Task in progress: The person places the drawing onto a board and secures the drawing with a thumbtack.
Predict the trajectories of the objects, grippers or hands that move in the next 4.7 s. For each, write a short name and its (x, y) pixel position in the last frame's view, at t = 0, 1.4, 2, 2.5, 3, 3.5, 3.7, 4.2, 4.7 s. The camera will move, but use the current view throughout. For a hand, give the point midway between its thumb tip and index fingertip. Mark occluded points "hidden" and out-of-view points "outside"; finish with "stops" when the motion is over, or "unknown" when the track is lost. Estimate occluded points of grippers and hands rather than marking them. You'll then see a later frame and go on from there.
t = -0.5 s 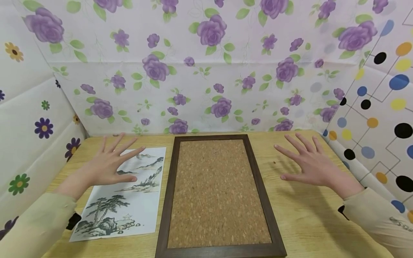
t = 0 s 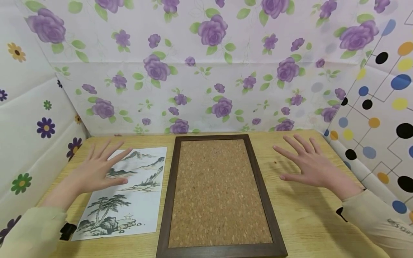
left hand: (130, 164) (113, 172) (112, 177) (111, 179) (110, 180) (107, 182) (104, 183) (102, 184) (96, 179)

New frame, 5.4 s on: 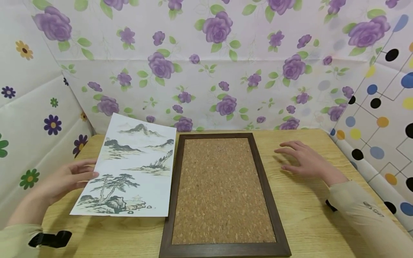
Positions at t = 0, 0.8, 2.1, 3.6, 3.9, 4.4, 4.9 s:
landscape drawing on white paper: (133, 165) (163, 159) (200, 166) (216, 179) (216, 179) (218, 179) (220, 180)
left hand: (102, 167) (130, 163) (168, 168) (184, 171) (184, 171) (185, 171) (187, 172)

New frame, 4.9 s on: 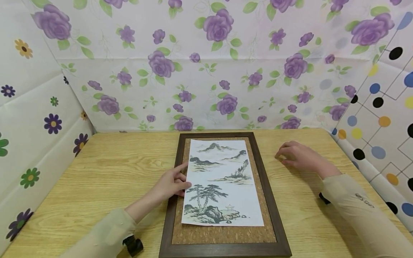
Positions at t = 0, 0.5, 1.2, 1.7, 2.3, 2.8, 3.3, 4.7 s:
small thumbtack: (280, 161) (280, 161) (279, 161) (280, 162) (280, 162) (273, 156) (260, 150) (227, 140)
right hand: (275, 159) (275, 161) (276, 162) (276, 162) (276, 162) (270, 156) (257, 150) (224, 139)

